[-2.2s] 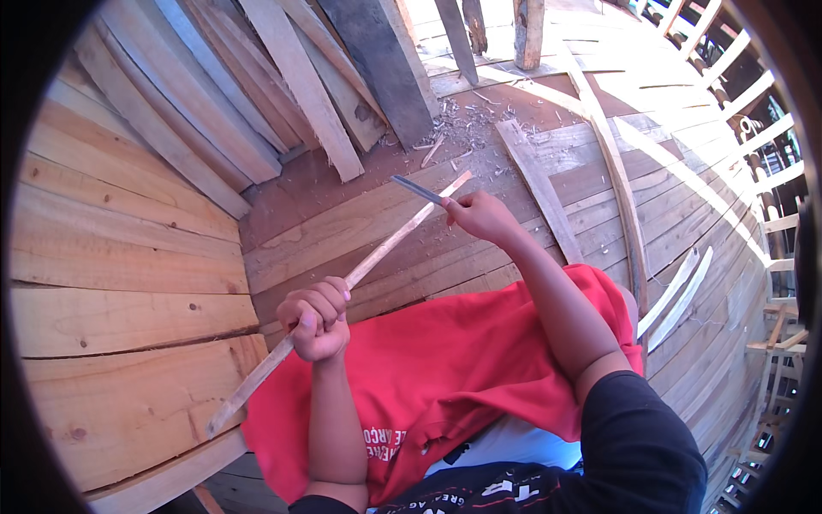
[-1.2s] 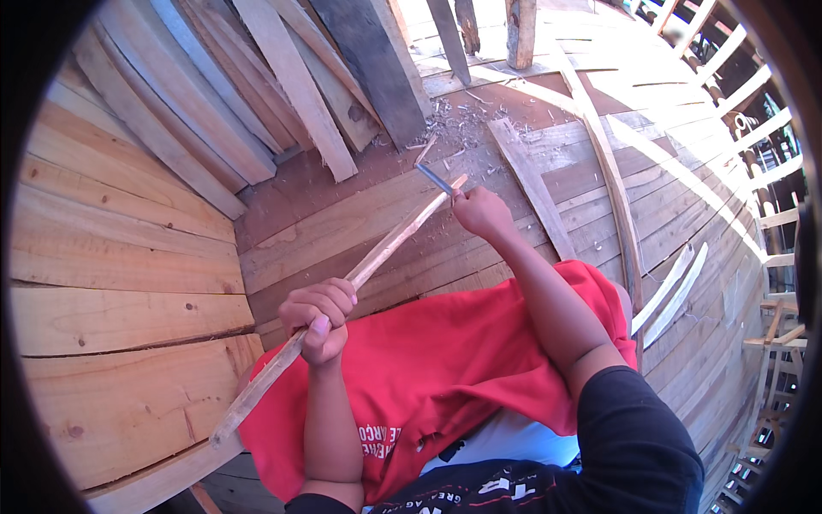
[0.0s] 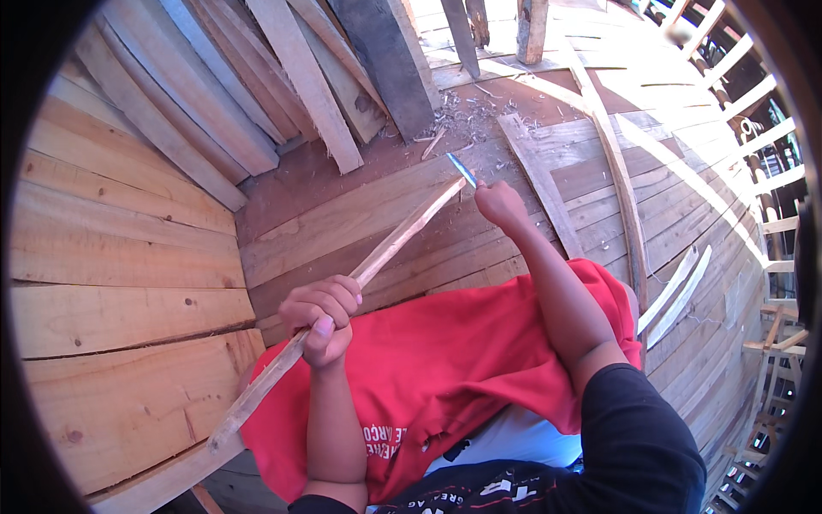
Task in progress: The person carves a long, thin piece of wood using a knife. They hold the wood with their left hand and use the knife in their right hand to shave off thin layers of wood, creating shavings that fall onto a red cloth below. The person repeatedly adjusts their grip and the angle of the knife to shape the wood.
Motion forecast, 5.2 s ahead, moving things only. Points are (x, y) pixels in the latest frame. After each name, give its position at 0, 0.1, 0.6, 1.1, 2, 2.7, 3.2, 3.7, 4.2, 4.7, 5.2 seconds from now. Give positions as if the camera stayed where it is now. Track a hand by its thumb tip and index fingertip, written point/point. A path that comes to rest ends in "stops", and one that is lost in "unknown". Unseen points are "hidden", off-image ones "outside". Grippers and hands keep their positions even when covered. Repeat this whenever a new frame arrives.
long thin wooden stick: (358, 279) (354, 277) (331, 273) (326, 260) (324, 299) (303, 332) (309, 347) (325, 329) stops
small metal knife: (471, 180) (464, 180) (464, 181) (454, 192) (414, 230) (423, 220) (422, 226) (450, 203) (456, 195) (429, 213) (418, 220)
left hand: (331, 324)/(324, 334) (326, 324)/(322, 333) (283, 310)/(287, 321) (255, 282)/(268, 299) (275, 323)/(281, 339) (290, 320)/(298, 339) (298, 328)/(309, 349) (290, 321)/(307, 341) (290, 318)/(308, 338) (289, 322)/(307, 343) (286, 324)/(301, 344)
right hand: (476, 184)/(484, 201) (477, 183)/(483, 204) (476, 184)/(483, 201) (454, 200)/(459, 205) (423, 232)/(435, 250) (431, 232)/(435, 255) (430, 221)/(439, 228) (453, 205)/(459, 225) (458, 200)/(465, 218) (432, 212)/(444, 230) (433, 210)/(443, 228)

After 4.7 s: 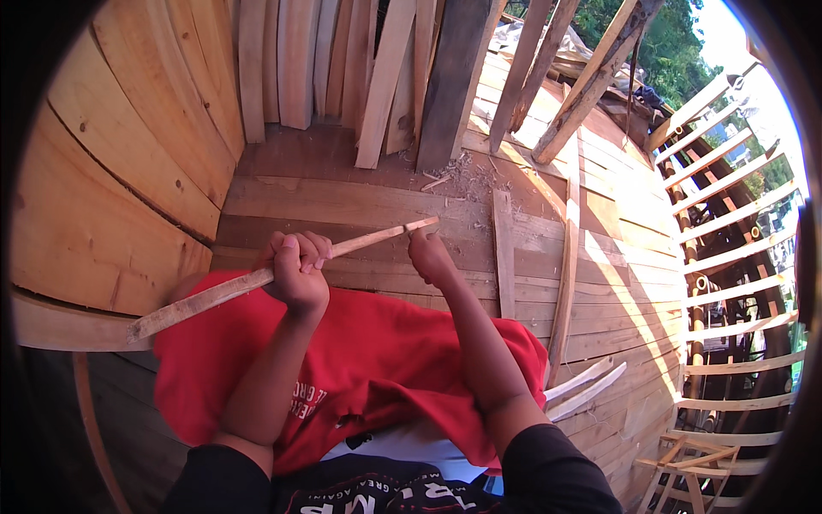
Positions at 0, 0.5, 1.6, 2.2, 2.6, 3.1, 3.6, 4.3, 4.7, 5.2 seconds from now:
long thin wooden stick: (313, 258) (306, 259) (305, 262) (309, 262) (312, 256) (308, 258) (325, 244) (316, 228) stops
small metal knife: (408, 231) (395, 233) (388, 235) (389, 231) (420, 226) (394, 227) (435, 223) (371, 215) (402, 213) (390, 213)
left hand: (287, 238)/(289, 265) (283, 240)/(283, 264) (298, 240)/(294, 265) (286, 239)/(286, 266) (291, 237)/(291, 262) (283, 237)/(287, 262) (325, 215)/(324, 245) (261, 217)/(257, 243) (257, 210)/(253, 238) (264, 218)/(258, 243)
right hand: (413, 231)/(412, 251) (412, 231)/(410, 250) (418, 235)/(421, 252) (393, 232)/(398, 252) (420, 229)/(421, 247) (400, 225)/(399, 244) (433, 223)/(434, 241) (380, 224)/(388, 242) (406, 216)/(410, 235) (396, 218)/(401, 237)

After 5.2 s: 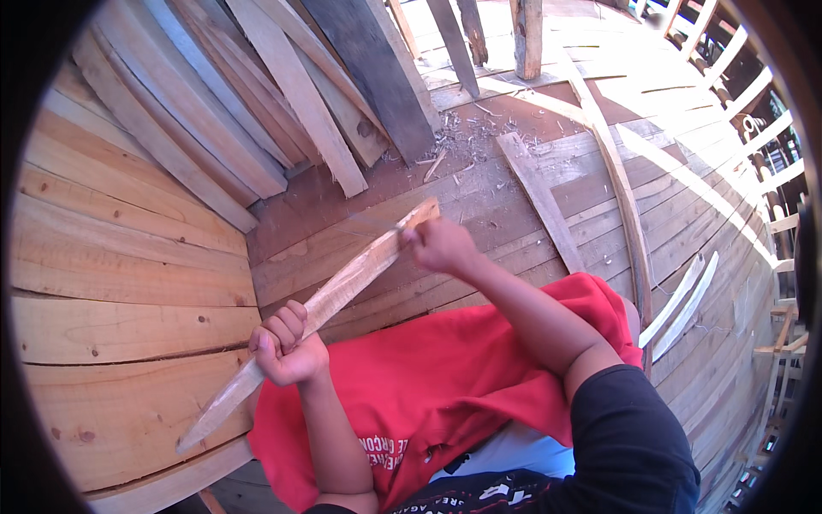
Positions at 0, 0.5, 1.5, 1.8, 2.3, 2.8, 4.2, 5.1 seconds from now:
small metal knife: (401, 229) (399, 230) (406, 232) (418, 224) (414, 228) (407, 223) (400, 230) (401, 230)
left hand: (265, 334)/(277, 351) (271, 342)/(280, 357) (275, 345)/(280, 356) (279, 349)/(282, 360) (278, 348)/(279, 359) (261, 336)/(275, 353) (254, 327)/(272, 349) (257, 326)/(271, 347)
right hand: (409, 232)/(427, 244) (410, 231)/(430, 243) (420, 224)/(435, 235) (429, 217)/(442, 227) (432, 213)/(443, 226) (420, 221)/(434, 235) (411, 224)/(426, 249) (410, 223)/(425, 243)

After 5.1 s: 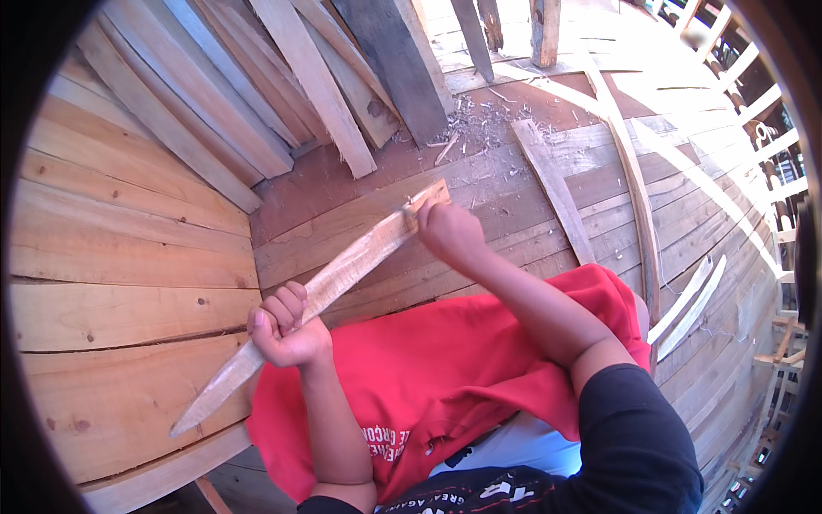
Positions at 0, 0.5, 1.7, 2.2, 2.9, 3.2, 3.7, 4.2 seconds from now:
small metal knife: (412, 212) (419, 205) (429, 202) (384, 236) (390, 224) (389, 227) (442, 195) (426, 205)
left hand: (258, 308)/(273, 329) (263, 309)/(277, 330) (264, 310)/(279, 332) (262, 314)/(277, 335) (250, 303)/(270, 327) (255, 308)/(274, 330) (285, 311)/(295, 332) (275, 311)/(287, 331)
right hand: (422, 205)/(436, 227) (436, 191)/(445, 216) (444, 188)/(451, 213) (415, 210)/(430, 235) (414, 210)/(427, 233) (407, 215)/(423, 239) (450, 191)/(458, 208) (435, 199)/(446, 220)

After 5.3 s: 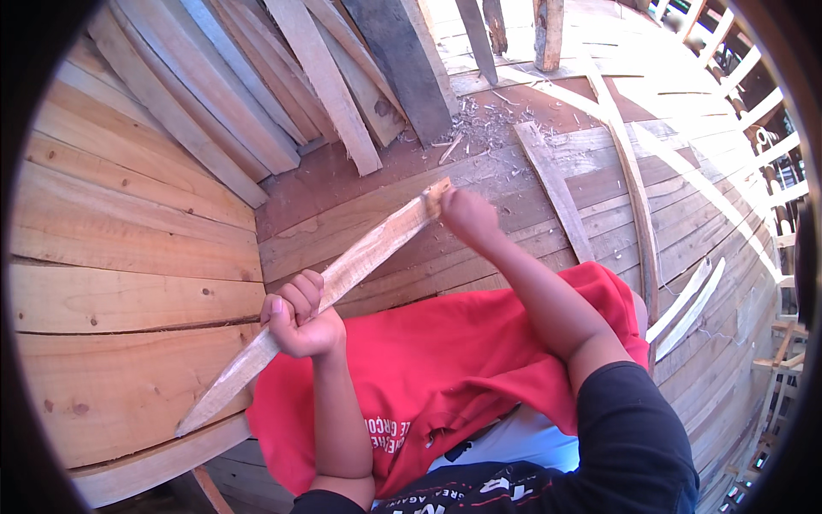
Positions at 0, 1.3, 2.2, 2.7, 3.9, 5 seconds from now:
long thin wooden stick: (331, 284) (333, 285) (285, 289) (298, 306) (289, 260) (294, 241)
small metal knife: (434, 202) (447, 195) (510, 192) (438, 233) (412, 222) (443, 211)
left hand: (279, 301)/(291, 322) (283, 305)/(294, 325) (252, 280)/(268, 292) (270, 296)/(286, 302) (263, 232)/(268, 245) (269, 213)/(272, 233)
right hand: (450, 191)/(456, 211) (462, 195)/(469, 211) (521, 193)/(528, 213) (444, 240)/(454, 245) (426, 222)/(436, 235) (448, 212)/(454, 228)

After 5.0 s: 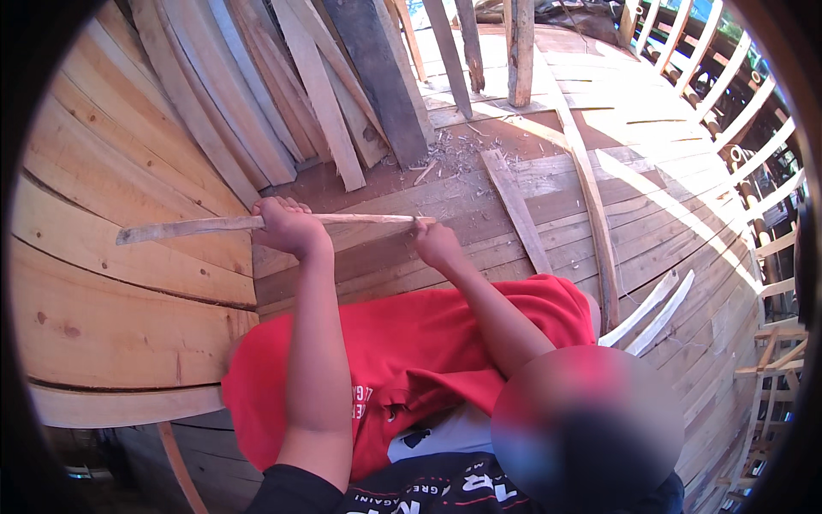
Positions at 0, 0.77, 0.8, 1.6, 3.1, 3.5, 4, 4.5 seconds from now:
long thin wooden stick: (290, 220) (291, 207) (292, 206) (319, 260) (307, 247) stops
small metal knife: (417, 221) (406, 217) (407, 215) (406, 226) (398, 224) (372, 239) (380, 234) (398, 220)
left hand: (274, 196)/(275, 210) (264, 191)/(270, 203) (265, 191)/(271, 203) (298, 267)/(306, 282) (277, 249)/(284, 275) stops
right hand: (421, 221)/(427, 238) (404, 222)/(408, 235) (405, 222)/(409, 235) (418, 220)/(422, 242) (409, 217)/(415, 243) (397, 223)/(408, 249) (400, 217)/(409, 242) (407, 215)/(413, 241)

